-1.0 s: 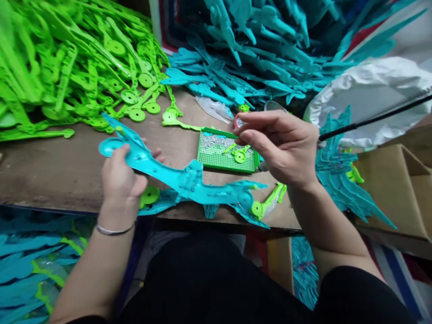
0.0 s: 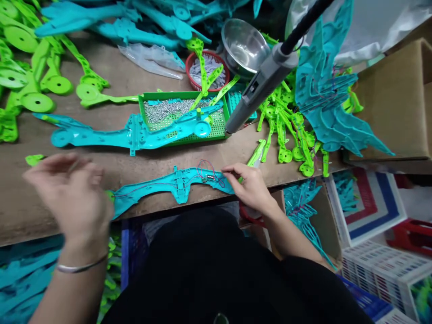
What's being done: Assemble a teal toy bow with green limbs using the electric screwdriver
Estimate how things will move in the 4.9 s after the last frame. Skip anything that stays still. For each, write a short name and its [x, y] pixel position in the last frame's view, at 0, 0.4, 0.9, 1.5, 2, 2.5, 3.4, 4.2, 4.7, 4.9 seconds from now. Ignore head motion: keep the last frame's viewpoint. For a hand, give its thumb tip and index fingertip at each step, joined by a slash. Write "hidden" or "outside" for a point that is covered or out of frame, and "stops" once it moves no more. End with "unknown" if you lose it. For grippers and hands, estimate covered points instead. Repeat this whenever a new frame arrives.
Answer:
left hand: [89, 161]/[75, 150] [191, 173]/[204, 169] [192, 180]/[198, 175] [190, 185]/[198, 182] [188, 186]/[197, 184] [191, 183]/[197, 180] [193, 179]/[197, 176] [192, 176]/[193, 176] stops
right hand: [226, 172]/[220, 173] [202, 186]/[196, 186] [220, 172]/[214, 171] [219, 171]/[213, 173] [220, 171]/[210, 172] [219, 173]/[206, 174] [219, 174]/[215, 171] [221, 183]/[216, 172] [221, 179]/[216, 169] [201, 179]/[199, 169]

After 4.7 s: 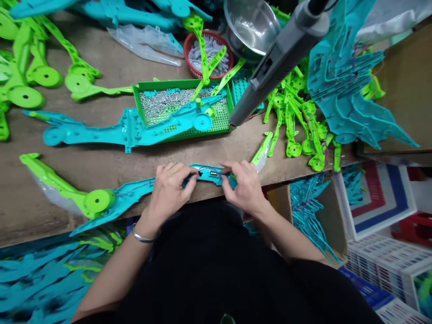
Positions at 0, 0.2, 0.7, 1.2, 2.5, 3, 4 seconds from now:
left hand: [194, 175]/[197, 175] [195, 175]/[195, 175] [192, 177]/[194, 173] [189, 179]/[195, 174] [188, 178]/[193, 177] [187, 179]/[191, 177] [188, 187]/[193, 175]
right hand: [225, 176]/[220, 166] [204, 177]/[201, 167] [203, 164]/[197, 168] [201, 167]/[194, 168] [194, 172]/[195, 175] [195, 172]/[196, 171] [197, 169]/[193, 173]

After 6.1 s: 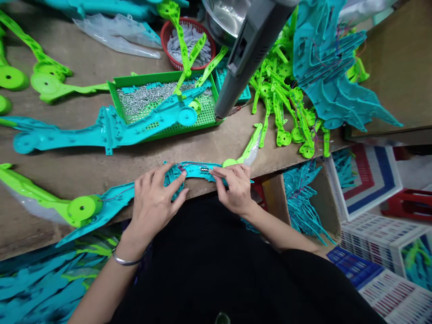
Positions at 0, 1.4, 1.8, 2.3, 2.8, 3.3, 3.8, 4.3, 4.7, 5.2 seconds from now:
teal bow cover shell: [109, 130] [98, 131] [65, 143] [171, 149] [127, 114] [104, 115] [104, 115] [119, 110] [103, 96] [228, 158]
teal bow base shell with wiring: [173, 175] [173, 173] [175, 173] [174, 174] [175, 172] [146, 187] [162, 176] [175, 167] stops
green bow limb with clear blade: [42, 199] [42, 199] [42, 199] [42, 199] [42, 199] [19, 196] [70, 176] stops
green bow limb with clear blade: [252, 147] [252, 147] [252, 147] [252, 147] [252, 147] [252, 147] [252, 147] [252, 147] [252, 147] [243, 168]
left hand: [184, 188]/[185, 174] [183, 189]/[184, 172] [185, 187]/[187, 172] [185, 187]/[185, 171] [186, 186]/[186, 170] [191, 186]/[190, 183] [188, 184]/[187, 174] [184, 180]/[186, 166] stops
right hand: [215, 175]/[211, 170] [129, 137]/[96, 119] [123, 156]/[94, 112] [186, 160]/[181, 137] [148, 124]/[136, 100] [52, 215]/[50, 230] [85, 189]/[80, 197] [146, 119]/[125, 89] [147, 106]/[134, 89] [250, 168]/[233, 148]

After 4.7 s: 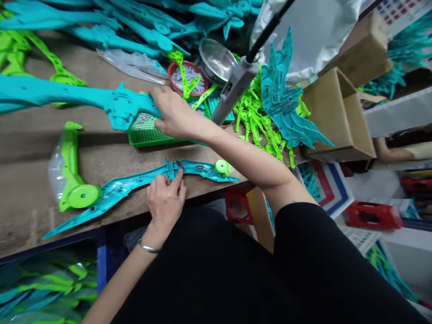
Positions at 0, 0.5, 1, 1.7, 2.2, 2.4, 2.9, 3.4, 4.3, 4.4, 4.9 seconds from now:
teal bow cover shell: [122, 106] [219, 162] [223, 159] [187, 160] [177, 166] [176, 175] [172, 178] [165, 184] [170, 178] stops
teal bow base shell with wiring: [171, 170] [172, 172] [171, 174] [170, 175] [165, 176] [173, 182] [172, 183] hidden hidden hidden hidden
green bow limb with clear blade: [226, 166] [230, 170] [229, 168] [232, 148] stops
left hand: [180, 181]/[181, 170] [180, 182]/[181, 170] [180, 184]/[181, 173] [179, 185]/[181, 175] [180, 186]/[180, 184] [184, 187]/[180, 189] [179, 197]/[180, 192] [162, 216]/[169, 202] [150, 159]/[147, 173] [158, 161]/[148, 175] [162, 164]/[150, 177]
right hand: [156, 117]/[146, 104] [236, 170]/[222, 155] [238, 170]/[228, 155] [210, 169]/[198, 148] [203, 172]/[188, 152] [199, 176]/[185, 160] [195, 177]/[181, 163] [192, 177]/[184, 160] [192, 177]/[186, 155] [192, 177]/[185, 154] [187, 156]/[193, 167]

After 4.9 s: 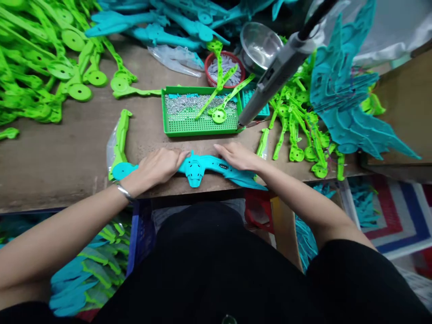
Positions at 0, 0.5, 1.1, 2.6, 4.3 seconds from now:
teal bow cover shell: [195, 168] [195, 168] [196, 168] [185, 163] [202, 149]
left hand: [189, 154]/[178, 164] [214, 174]/[205, 179] [242, 171]/[234, 174] [159, 186]/[162, 195] [124, 167]/[136, 169]

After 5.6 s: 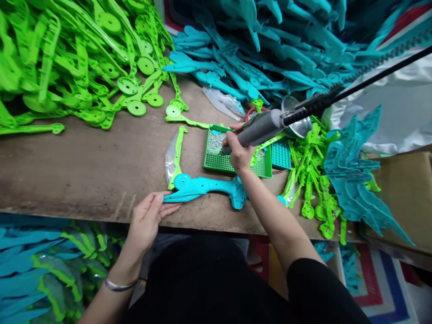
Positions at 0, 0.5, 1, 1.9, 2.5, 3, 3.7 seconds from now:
teal bow cover shell: [236, 192] [229, 198] [228, 199] [235, 192] [226, 192] [231, 187] [236, 192]
gray electric screwdriver: [257, 131] [237, 152] [210, 179] [257, 132] [261, 141] [260, 136] [258, 131]

